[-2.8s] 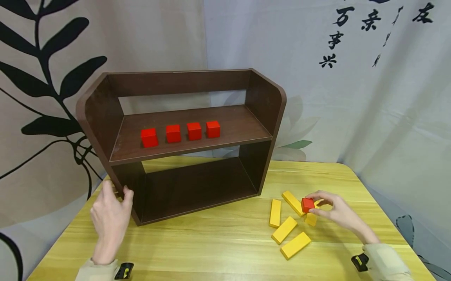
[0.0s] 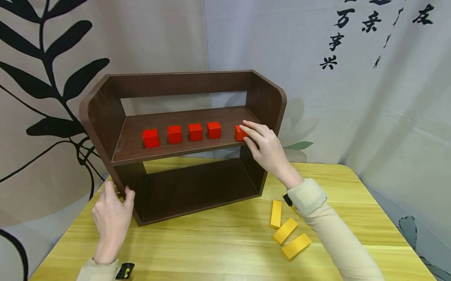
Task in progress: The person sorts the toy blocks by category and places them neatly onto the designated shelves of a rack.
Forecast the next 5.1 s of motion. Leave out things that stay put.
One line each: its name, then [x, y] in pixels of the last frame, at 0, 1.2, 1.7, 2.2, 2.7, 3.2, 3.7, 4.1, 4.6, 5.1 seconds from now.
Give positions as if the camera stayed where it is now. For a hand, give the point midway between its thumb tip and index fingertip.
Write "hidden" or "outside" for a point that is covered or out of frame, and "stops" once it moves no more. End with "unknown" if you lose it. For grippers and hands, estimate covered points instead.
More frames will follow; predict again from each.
red cube block: [240, 133] [232, 128] stops
yellow rectangular block: [276, 214] [276, 214] [276, 214] [276, 214] [276, 215] [276, 213] [271, 214] [264, 210] [253, 210] [242, 204]
right hand: [238, 133] [231, 135] [240, 149] [259, 183] [267, 205] [271, 208] [269, 211] [263, 210] [253, 210] [242, 205]

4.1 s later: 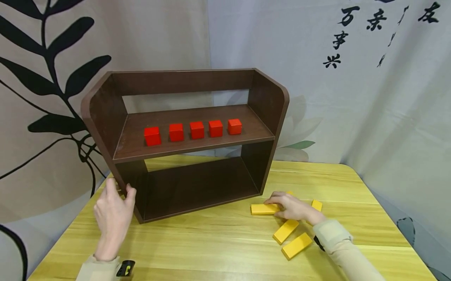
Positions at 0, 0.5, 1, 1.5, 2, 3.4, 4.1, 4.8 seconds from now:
yellow rectangular block: [266, 209] [255, 209] [243, 203] [236, 197] [225, 186] [186, 204] [180, 206] [171, 200]
right hand: [264, 209] [255, 209] [244, 204] [236, 198] [225, 190] [187, 208] [181, 213] [172, 216]

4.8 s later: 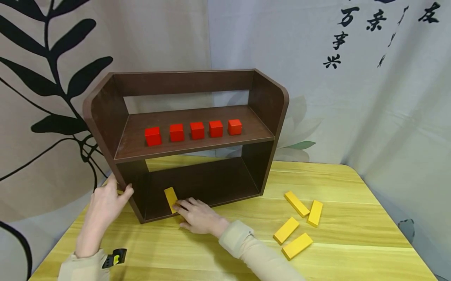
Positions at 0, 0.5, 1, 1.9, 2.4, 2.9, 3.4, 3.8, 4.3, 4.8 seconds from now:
yellow rectangular block: [286, 230] [286, 230] [286, 230] [286, 230] [286, 230] [286, 230] [286, 229] [286, 229] [278, 223] [264, 212]
right hand: [172, 216] [168, 217] [167, 217] [204, 213] [244, 208] [273, 218] [284, 226] [285, 226] [278, 222] [264, 212]

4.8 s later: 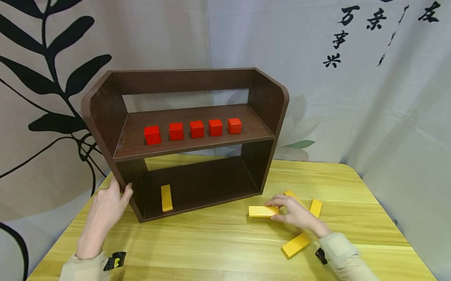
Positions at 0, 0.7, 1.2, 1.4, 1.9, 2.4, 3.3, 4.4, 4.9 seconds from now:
yellow rectangular block: [264, 212] [247, 201] [235, 197] [230, 197] [216, 200] [201, 201] [192, 202] [184, 196] [184, 195]
right hand: [263, 211] [247, 203] [234, 198] [229, 197] [214, 199] [198, 204] [192, 208] [184, 213] [182, 213]

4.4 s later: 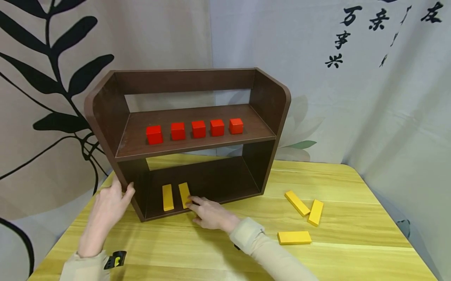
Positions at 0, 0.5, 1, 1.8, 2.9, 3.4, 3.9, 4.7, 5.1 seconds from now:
yellow rectangular block: [295, 237] [295, 237] [295, 237] [295, 237] [294, 237] [291, 237] [279, 224] [255, 209] [242, 203]
right hand: [185, 212] [184, 212] [185, 212] [241, 210] [291, 238] [288, 237] [275, 223] [253, 208] [239, 203]

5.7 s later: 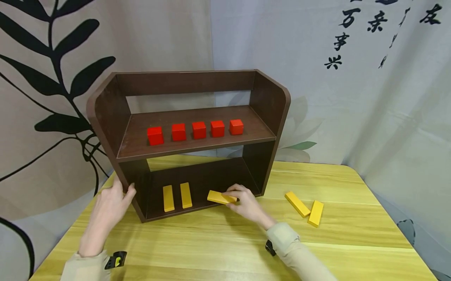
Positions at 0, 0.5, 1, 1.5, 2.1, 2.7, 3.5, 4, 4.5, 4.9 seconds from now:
yellow rectangular block: [222, 198] [217, 198] [210, 199] [208, 200] [202, 195] stops
right hand: [220, 199] [215, 198] [208, 201] [209, 208] [203, 208] [198, 208] [202, 207] [231, 202] [275, 196] [294, 201]

